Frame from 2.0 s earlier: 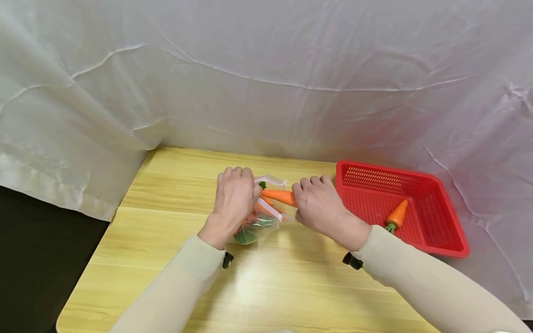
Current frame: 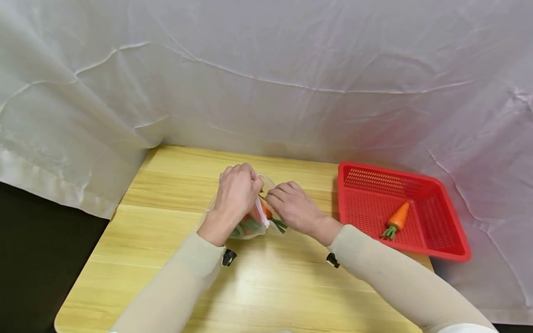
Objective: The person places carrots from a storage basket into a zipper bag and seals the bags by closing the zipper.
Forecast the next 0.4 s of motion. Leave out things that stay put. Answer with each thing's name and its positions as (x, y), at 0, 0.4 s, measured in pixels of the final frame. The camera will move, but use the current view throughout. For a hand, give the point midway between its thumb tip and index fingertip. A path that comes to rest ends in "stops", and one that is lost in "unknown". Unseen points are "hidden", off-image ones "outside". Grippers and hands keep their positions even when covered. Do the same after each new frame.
right hand: (272, 201) (293, 199)

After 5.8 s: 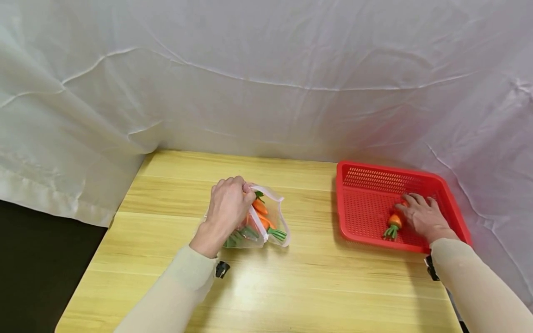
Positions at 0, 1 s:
short thick orange carrot: (397, 218) (390, 211)

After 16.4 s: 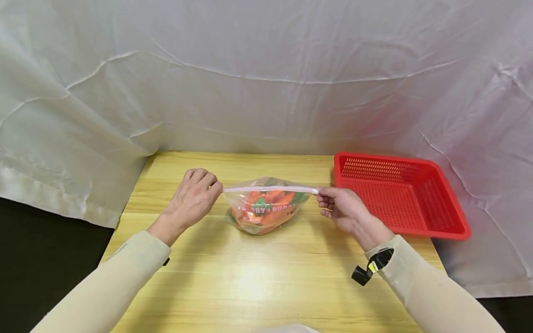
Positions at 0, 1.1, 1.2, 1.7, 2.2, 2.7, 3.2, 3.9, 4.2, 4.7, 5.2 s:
left hand: (221, 189) (218, 187) (218, 187) (214, 183) (214, 182) (255, 199) (304, 200) (313, 199) (313, 200) (307, 197) (308, 197)

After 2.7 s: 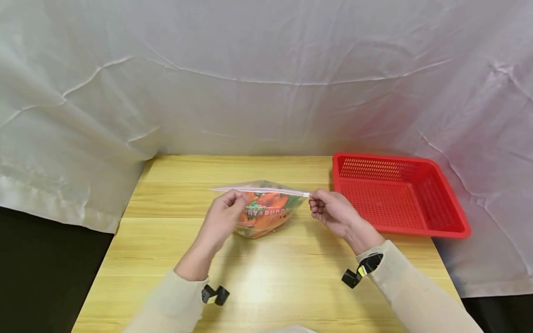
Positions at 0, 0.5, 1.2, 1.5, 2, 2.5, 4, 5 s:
left hand: (251, 202) (300, 202) (310, 201) (310, 201) (304, 199) (304, 199) (299, 196) (289, 195)

